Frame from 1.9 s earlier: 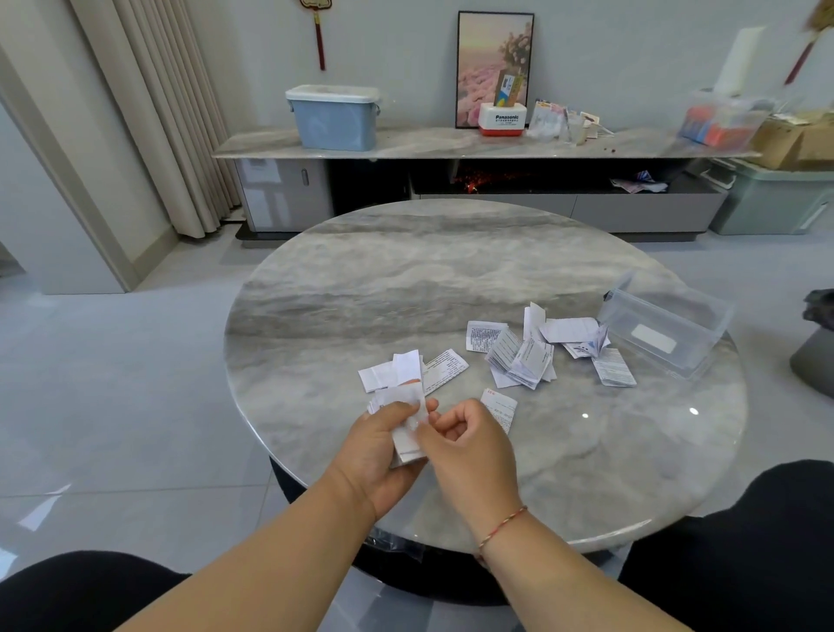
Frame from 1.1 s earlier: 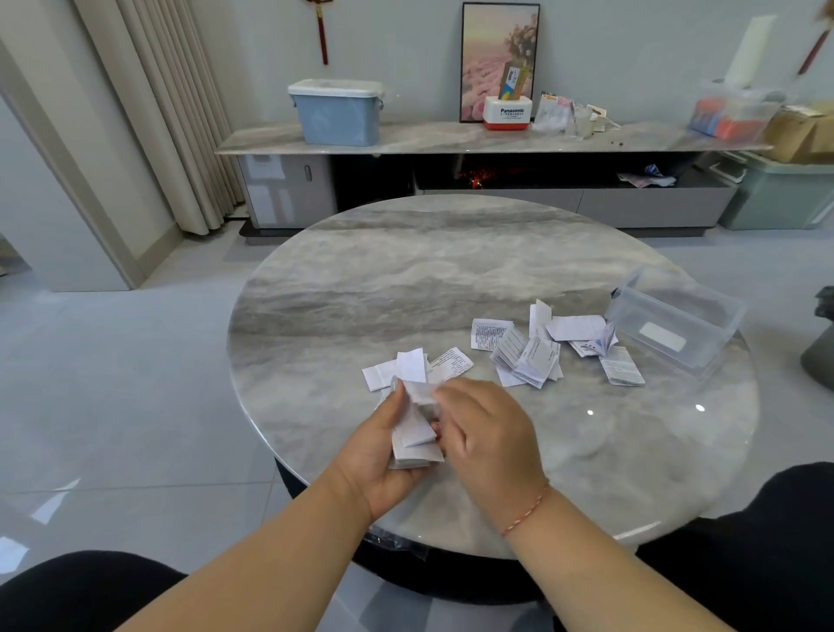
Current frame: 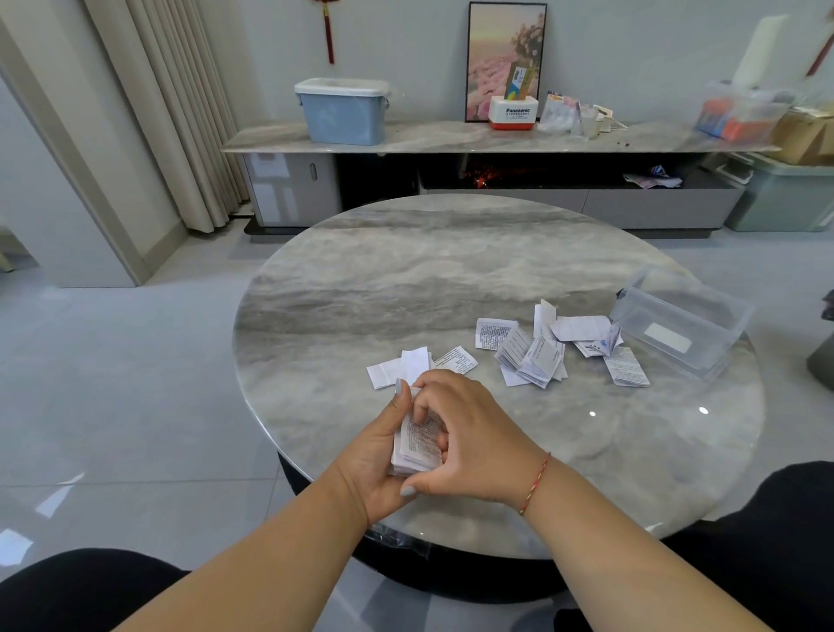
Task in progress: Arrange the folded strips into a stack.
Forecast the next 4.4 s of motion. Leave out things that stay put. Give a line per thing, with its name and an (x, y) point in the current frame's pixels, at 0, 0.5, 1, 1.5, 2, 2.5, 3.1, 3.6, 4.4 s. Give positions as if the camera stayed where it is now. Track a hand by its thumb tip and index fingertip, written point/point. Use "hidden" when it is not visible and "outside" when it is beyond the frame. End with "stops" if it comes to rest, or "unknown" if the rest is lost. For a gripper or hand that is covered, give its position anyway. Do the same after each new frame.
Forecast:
stack of folded paper strips: (416, 440) (415, 430) (383, 427) (357, 425) (360, 419) (364, 419) (340, 413) (346, 408) (345, 405)
folded white paper strip: (416, 364) (416, 364) (416, 364) (409, 362) (404, 350) (371, 400) hidden hidden hidden
folded white paper strip: hidden hidden hidden hidden (391, 364) (391, 364) (394, 349) (432, 352) (452, 398)
left hand: (410, 381)/(455, 400) (406, 378)/(454, 399) (388, 385)/(407, 393) (350, 383)/(373, 397) (340, 372)/(379, 383) (365, 382)/(389, 382) (338, 378)/(344, 377) (345, 369)/(359, 372) (344, 367)/(358, 371)
right hand: (400, 492)/(417, 417) (395, 484)/(410, 375) (418, 380)/(425, 385) (401, 370)/(430, 360) (415, 345)/(413, 355) (382, 389)/(379, 402) (398, 343)/(416, 342) (444, 349)/(458, 354) (451, 350)/(452, 353)

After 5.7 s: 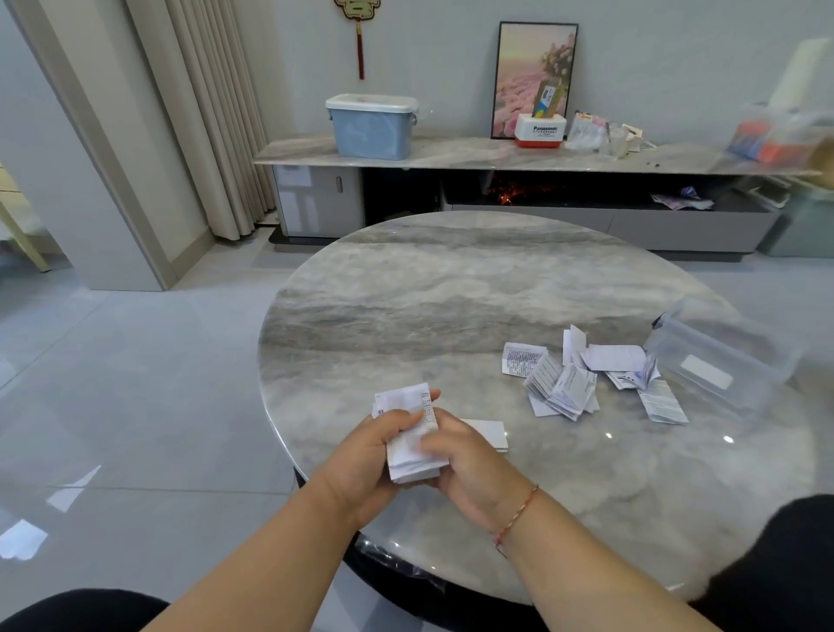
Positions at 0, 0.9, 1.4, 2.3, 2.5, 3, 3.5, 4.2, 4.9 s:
stack of folded paper strips: (408, 434) (467, 455) (395, 447) (409, 448) (410, 451) (444, 446) (478, 440) (467, 426) (488, 455)
folded white paper strip: (483, 434) (483, 434) (475, 435) (426, 417) (424, 417) hidden hidden hidden hidden
folded printed paper strip: (572, 387) (572, 387) (572, 387) (572, 387) (572, 387) (571, 386) (571, 400) (568, 454) (579, 437)
wide folded printed paper: (545, 377) (545, 377) (545, 377) (545, 377) (545, 377) (545, 377) (543, 379) (548, 464) (548, 464)
left hand: (425, 417)/(445, 394) (486, 464)/(483, 435) (418, 429)/(425, 411) (414, 396)/(449, 414) (405, 396)/(447, 416) (467, 423)/(473, 420) (500, 412)/(506, 421) (485, 403)/(489, 407) (507, 417)/(521, 434)
right hand: (407, 439)/(385, 416) (457, 466)/(447, 445) (495, 427)/(503, 413) (433, 435)/(432, 454) (423, 441)/(409, 444) (551, 397)/(573, 371) (599, 380)/(588, 375) (569, 443)/(580, 427) (552, 458)/(585, 437)

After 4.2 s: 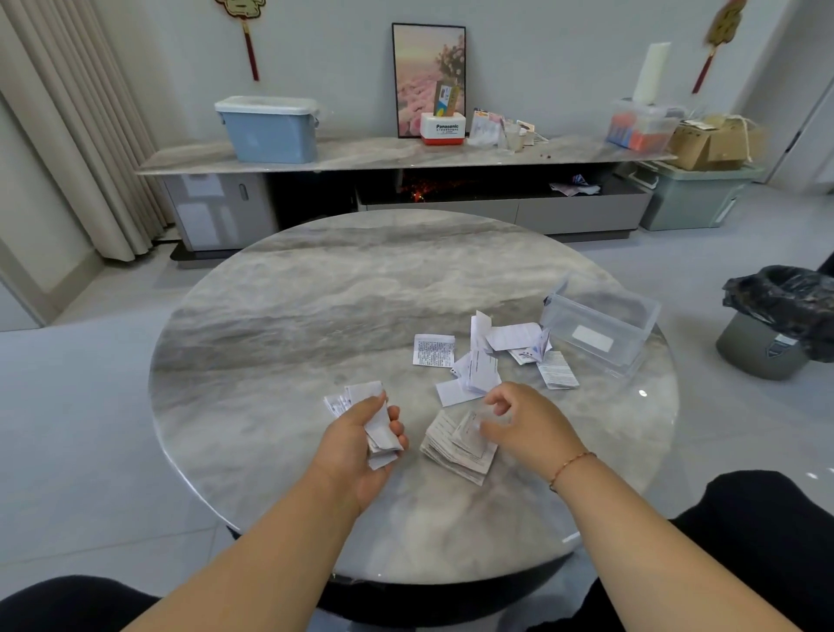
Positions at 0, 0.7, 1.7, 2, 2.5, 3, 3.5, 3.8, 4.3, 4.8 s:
stack of folded paper strips: (373, 424) (391, 449) (378, 444) (390, 464) (405, 468) (408, 462) (401, 455) (399, 449) (404, 434) (399, 432)
folded printed paper strip: (472, 434) (481, 416) hidden hidden hidden hidden hidden hidden hidden hidden
wide folded printed paper: (456, 448) (456, 448) (456, 448) (450, 453) (442, 448) (424, 446) (401, 447) hidden hidden hidden
folded paper strip with bold lettering: (482, 371) (482, 371) (482, 371) (482, 371) (482, 371) (482, 371) (482, 371) (479, 371) (489, 347) (408, 412)
left hand: (390, 398)/(393, 401) (405, 409)/(423, 423) (368, 389)/(401, 415) (389, 407)/(419, 437) (402, 412)/(434, 443) (399, 406)/(448, 434) (407, 405)/(428, 425) (409, 406)/(421, 422) (407, 390)/(424, 407) (401, 386)/(432, 403)
right hand: (473, 423)/(482, 406) (461, 439)/(488, 415) (456, 409)/(453, 386) (440, 454)/(456, 430) (444, 427)/(449, 437) (429, 428)/(419, 433) (434, 420)/(430, 424) (466, 392)/(479, 380) (498, 358)/(492, 324) (416, 421)/(416, 392)

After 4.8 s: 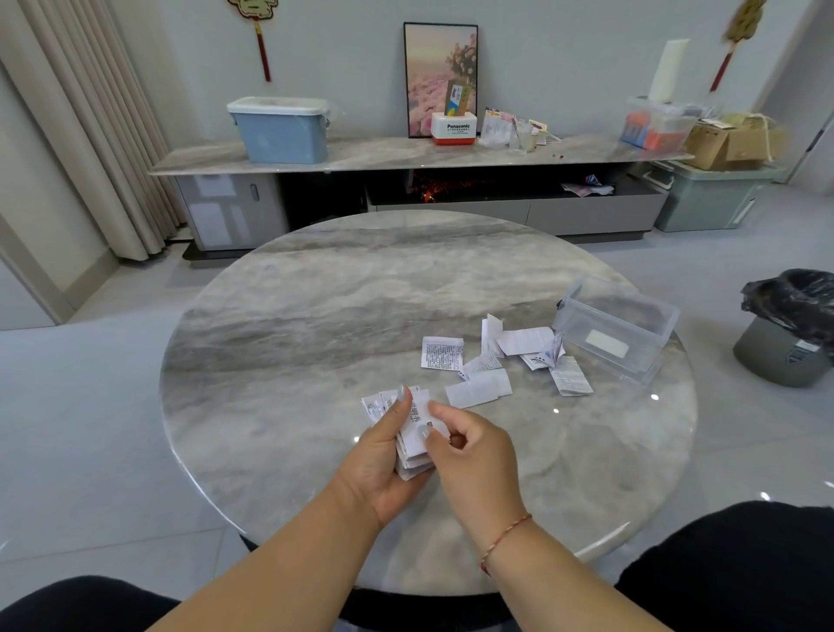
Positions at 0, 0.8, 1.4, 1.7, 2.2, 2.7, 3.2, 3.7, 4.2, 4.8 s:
stack of folded paper strips: (409, 439) (388, 440) (402, 439) (393, 439) (390, 440) (398, 442) (391, 439) (384, 444) (392, 439) (373, 430)
folded paper strip with bold lettering: (420, 420) (392, 436) hidden hidden hidden hidden hidden hidden hidden hidden
folded white paper strip: (469, 394) (463, 391) (407, 419) (395, 434) hidden hidden hidden hidden hidden hidden
short folded white paper strip: (495, 382) (495, 382) (495, 382) (482, 382) (480, 384) (407, 421) (393, 431) hidden hidden hidden
small folded printed paper strip: (480, 366) (480, 366) (480, 366) (480, 366) (480, 366) (480, 366) (480, 366) (482, 381) (398, 418) (372, 414)
left hand: (412, 392)/(443, 410) (406, 408)/(406, 413) (392, 391)/(436, 407) (413, 400)/(416, 407) (396, 399)/(412, 408) (389, 394)/(430, 413) (404, 422)/(415, 412) (397, 410)/(409, 413) (378, 388)/(420, 409) (387, 400)/(391, 395)
right hand: (427, 428)/(427, 398) (463, 389)/(468, 388) (399, 408)/(406, 414) (482, 378)/(481, 359) (481, 374)/(497, 386) (411, 409)/(414, 421) (434, 396)/(417, 389) (487, 386)/(495, 381) (409, 414)/(412, 424) (456, 345)/(454, 335)

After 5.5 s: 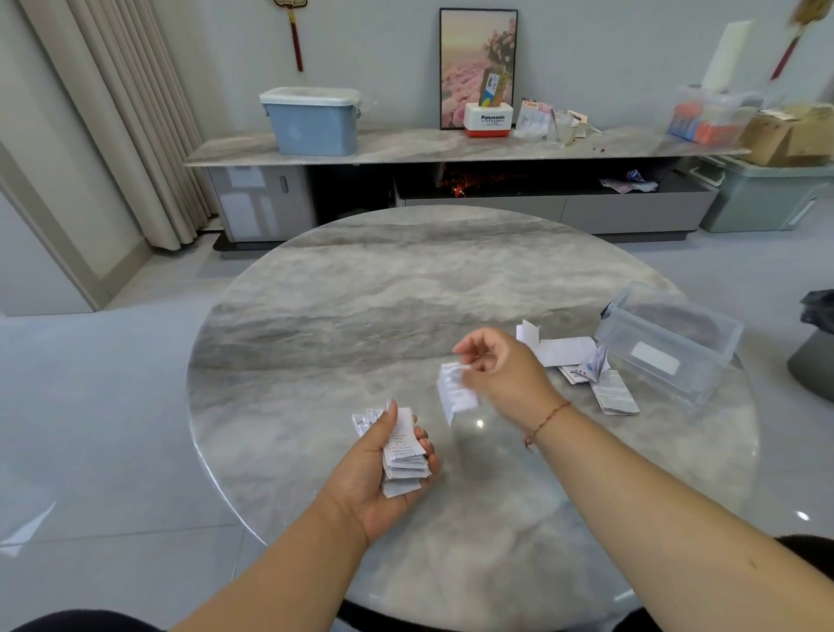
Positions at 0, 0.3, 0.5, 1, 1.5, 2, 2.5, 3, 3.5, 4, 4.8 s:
stack of folded paper strips: (401, 451) (420, 455) (427, 454) (452, 446) (458, 449) (448, 446) (445, 444) (425, 447) (424, 440) (448, 441) (445, 444)
square folded paper with dark print: (457, 391) (430, 438) (433, 442) hidden hidden hidden hidden hidden hidden hidden hidden
broad folded white paper strip: (566, 351) (566, 351) (566, 351) (566, 351) (561, 348) (529, 393) (529, 393) (516, 388) (503, 395) (481, 424) hidden
folded paper strip with purple print: (596, 364) (596, 364) (596, 364) (581, 363) (565, 362) (547, 361) (464, 430) hidden hidden hidden hidden
left hand: (400, 402)/(422, 418) (413, 399)/(451, 412) (428, 404)/(461, 411) (482, 432)/(484, 409) (482, 424)/(487, 413) (467, 411)/(473, 408) (488, 409)/(494, 426) (447, 433)/(448, 410) (436, 440)/(447, 419) (463, 452)/(469, 417) (449, 458)/(468, 420)
right hand: (456, 374)/(456, 353) (425, 422)/(433, 389) (440, 418)/(436, 389) (581, 362)/(589, 345) (576, 345)/(589, 357) (558, 366)/(555, 372) (478, 434)/(472, 421) (513, 377)/(543, 379) (512, 382)/(515, 388) (494, 424)/(493, 438) (428, 467)/(430, 425)

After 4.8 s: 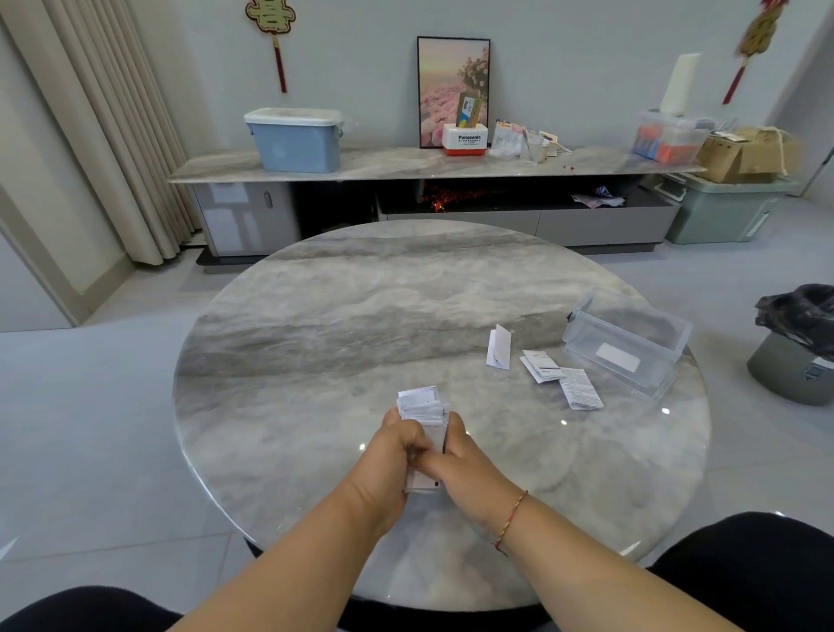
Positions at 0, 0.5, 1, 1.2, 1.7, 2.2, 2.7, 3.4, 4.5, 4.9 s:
stack of folded paper strips: (422, 437) (405, 438) (414, 452) (416, 456) (400, 444) (393, 447) (390, 447) (390, 441) (413, 430) (401, 430)
V-folded white paper strip: (499, 347) (499, 347) (499, 347) (499, 347) (494, 339) (504, 347) (487, 363) (476, 365) (440, 432) hidden
left hand: (425, 448)/(443, 415) (430, 426)/(442, 408) (448, 461)/(447, 447) (449, 463)/(449, 453) (423, 424)/(428, 405) (417, 415)/(415, 412) (416, 416)/(411, 417) (415, 426)/(416, 422) (435, 430)/(435, 389) (430, 428)/(440, 412)
right hand: (406, 457)/(408, 421) (389, 458)/(416, 413) (406, 499)/(393, 382) (404, 501)/(388, 391) (473, 359)/(479, 348) (476, 369)/(494, 367) (478, 371)/(495, 380) (477, 367)/(481, 360) (427, 393)/(395, 400) (400, 409)/(405, 398)

